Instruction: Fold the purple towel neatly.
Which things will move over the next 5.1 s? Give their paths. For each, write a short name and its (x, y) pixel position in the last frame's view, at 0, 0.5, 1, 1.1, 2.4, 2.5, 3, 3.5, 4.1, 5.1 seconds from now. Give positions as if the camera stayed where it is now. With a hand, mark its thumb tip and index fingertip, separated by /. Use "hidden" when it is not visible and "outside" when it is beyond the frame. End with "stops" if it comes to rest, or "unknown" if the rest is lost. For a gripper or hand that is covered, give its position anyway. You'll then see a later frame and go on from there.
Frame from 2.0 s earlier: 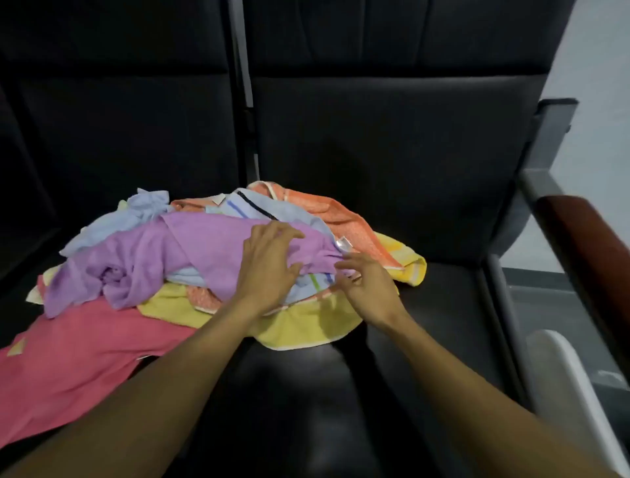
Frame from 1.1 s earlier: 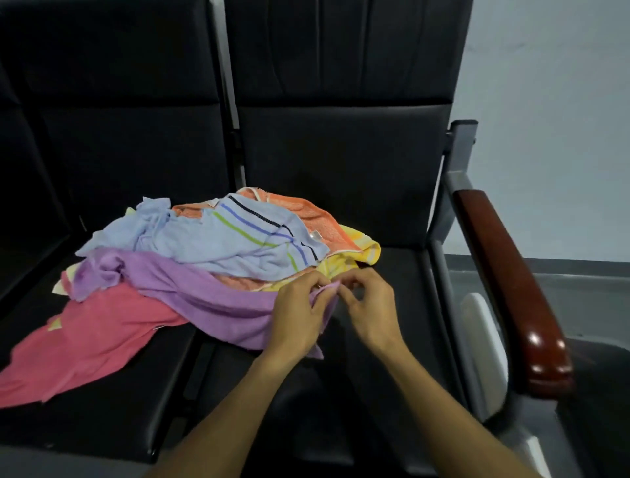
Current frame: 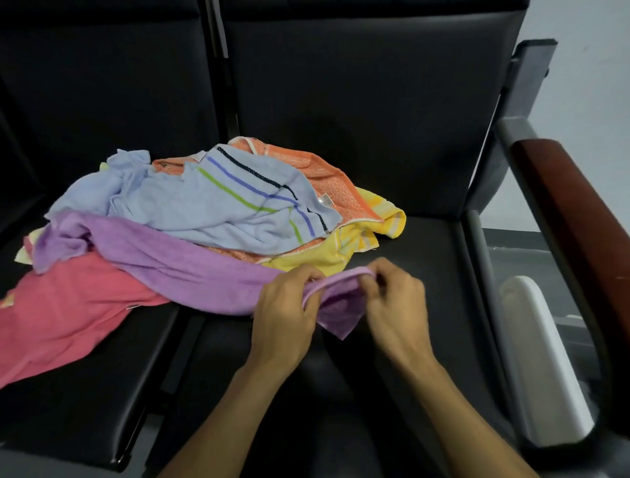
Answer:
purple towel: (192, 276) (194, 273) (210, 276) (213, 275) (217, 291) (227, 293) (248, 299) (250, 307) (330, 343) (342, 326)
left hand: (317, 285)/(324, 284) (326, 286)/(318, 294) (320, 286)/(320, 298) (321, 286)/(322, 296) (338, 281)/(339, 292) (334, 284)/(328, 294) (345, 293)/(333, 294) (341, 282)/(346, 289) (339, 278)/(337, 281) (342, 289)/(334, 289)
right hand: (366, 274)/(361, 287) (338, 285)/(339, 298) (388, 276)/(378, 283) (367, 272)/(364, 273) (326, 314)/(340, 326) (363, 276)/(372, 306) (384, 266)/(374, 277) (338, 308)/(339, 311) (343, 295)/(352, 314) (352, 283)/(361, 303)

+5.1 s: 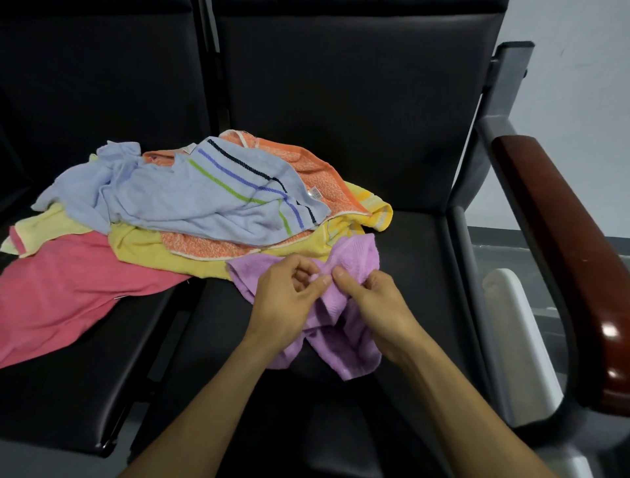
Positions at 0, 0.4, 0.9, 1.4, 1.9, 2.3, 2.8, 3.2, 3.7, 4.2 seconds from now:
purple towel: (327, 310) (327, 312) (325, 320) (318, 321) (313, 319) (307, 320) (305, 318) (306, 315) (309, 315) (303, 313)
left hand: (327, 275)/(319, 274) (319, 265)/(318, 267) (328, 267)/(333, 264) (320, 260)/(329, 266) (312, 271)/(312, 279) (283, 267)/(284, 276) (249, 259)/(256, 263) (233, 256)/(242, 259) (208, 253)/(218, 258) (197, 250)/(205, 256)
right hand: (337, 269)/(346, 289) (355, 269)/(357, 253) (338, 280)/(329, 262) (332, 270)/(337, 276) (326, 280)/(363, 308) (333, 284)/(383, 309) (361, 285)/(372, 298) (381, 293)/(396, 305) (411, 296)/(445, 314) (429, 282)/(433, 288)

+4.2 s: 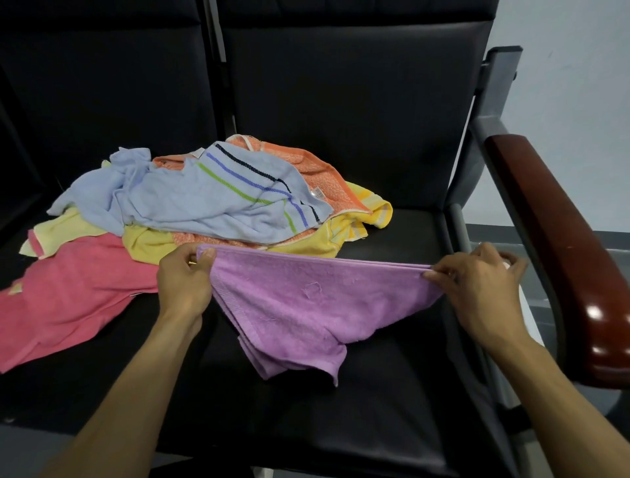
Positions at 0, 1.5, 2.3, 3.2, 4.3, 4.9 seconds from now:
purple towel: (310, 304) (307, 298) (332, 368) (335, 406) (330, 401) (328, 406)
left hand: (210, 247)/(218, 252) (139, 202)/(149, 221) outside (184, 258)/(188, 271) (328, 286)/(324, 294) (336, 302)/(314, 299)
right hand: (427, 272)/(431, 278) (529, 207)/(518, 215) outside (523, 257)/(508, 271) (339, 283)/(333, 284) (343, 308)/(321, 296)

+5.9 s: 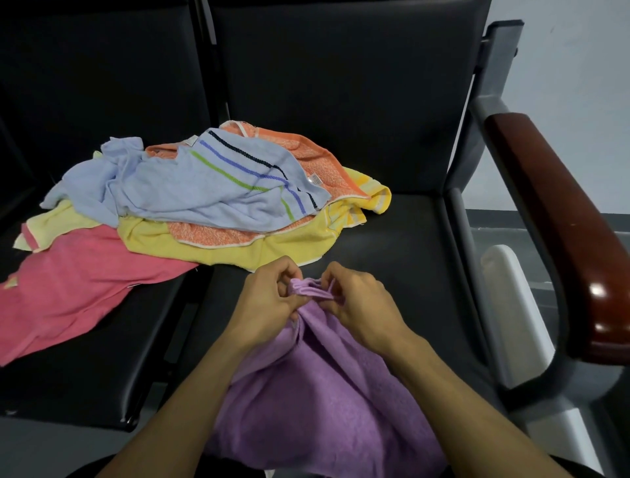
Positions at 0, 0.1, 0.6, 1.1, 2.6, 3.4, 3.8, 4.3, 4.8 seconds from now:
purple towel: (317, 392) (314, 386) (308, 378) (304, 377) (336, 432) outside (360, 416) (356, 373) (352, 343)
left hand: (304, 296)/(299, 289) (296, 294)/(292, 286) (269, 286)/(264, 282) (264, 281)/(258, 275) (241, 183)/(250, 174) (231, 149)/(249, 171) (290, 257)/(289, 269) (300, 262)/(304, 271) (307, 259)/(311, 281)
right hand: (320, 300)/(328, 294) (333, 308)/(340, 308) (367, 287)/(362, 292) (355, 290)/(361, 292) (457, 179)/(446, 188) (629, 104)/(587, 127) (427, 249)/(423, 253) (391, 260)/(396, 270) (388, 261)/(388, 274)

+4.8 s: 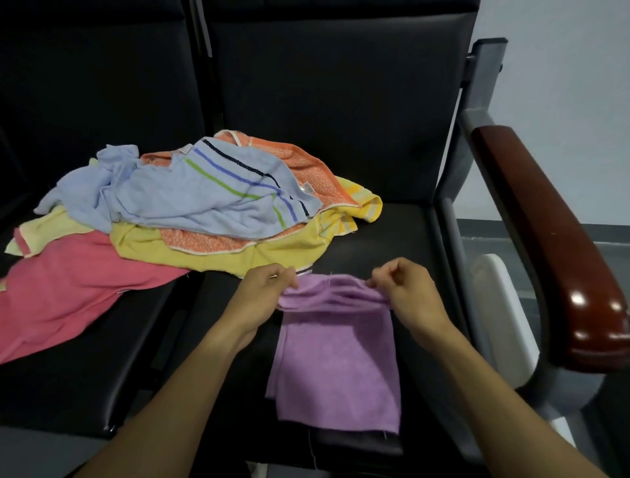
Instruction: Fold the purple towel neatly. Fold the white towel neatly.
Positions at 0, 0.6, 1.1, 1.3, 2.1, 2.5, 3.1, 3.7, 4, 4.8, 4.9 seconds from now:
purple towel: (337, 350) (336, 357) (339, 361) (339, 362) (346, 349) (367, 280) (365, 254) (374, 263) stops
pale blue-white striped towel: (219, 192) (219, 192) (219, 192) (219, 192) (219, 192) (219, 192) (219, 192) (206, 189) (207, 189) (263, 205) (271, 218)
left hand: (295, 266)/(299, 288) (303, 326)/(311, 314) (295, 354)/(320, 309) (300, 337)/(306, 299) (333, 340)/(328, 299) (358, 279)/(351, 245) (319, 243)/(321, 226) (245, 230)/(251, 220) (246, 223)/(248, 218) (260, 178)/(237, 203) (258, 193)/(239, 216)
right hand: (375, 268)/(375, 282) (377, 333)/(365, 314) (381, 363)/(363, 309) (368, 356)/(371, 315) (349, 332)/(362, 319) (369, 274)/(380, 247) (355, 238)/(355, 221) (286, 228)/(285, 214) (290, 247)/(289, 235) (350, 178)/(320, 164) (380, 193)/(340, 171)

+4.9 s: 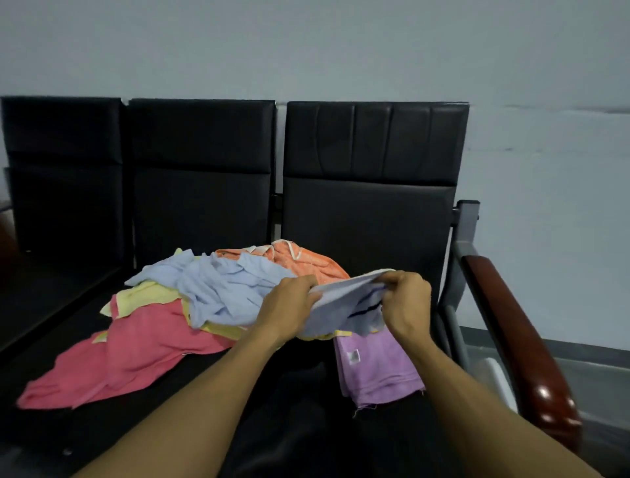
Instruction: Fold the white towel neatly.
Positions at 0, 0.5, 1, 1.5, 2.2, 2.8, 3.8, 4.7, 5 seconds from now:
pale blue-white striped towel: (320, 306) (281, 355) (291, 359) (295, 350) (294, 371) (338, 396) (353, 366) (342, 372) (342, 373)
left hand: (317, 288)/(307, 301) (353, 348)/(356, 355) (359, 373)/(356, 375) (345, 352)/(338, 365) (350, 340)/(348, 349) (351, 341)/(351, 344) (374, 381)/(365, 355) (349, 340)/(343, 358) (344, 342)/(334, 363)
right hand: (394, 296)/(369, 280) (378, 350)/(375, 353) (378, 362)/(387, 380) (374, 340)/(375, 349) (354, 360)/(354, 375) (355, 351)/(361, 380) (372, 344)/(360, 360) (353, 346)/(354, 347) (358, 354)/(350, 341)

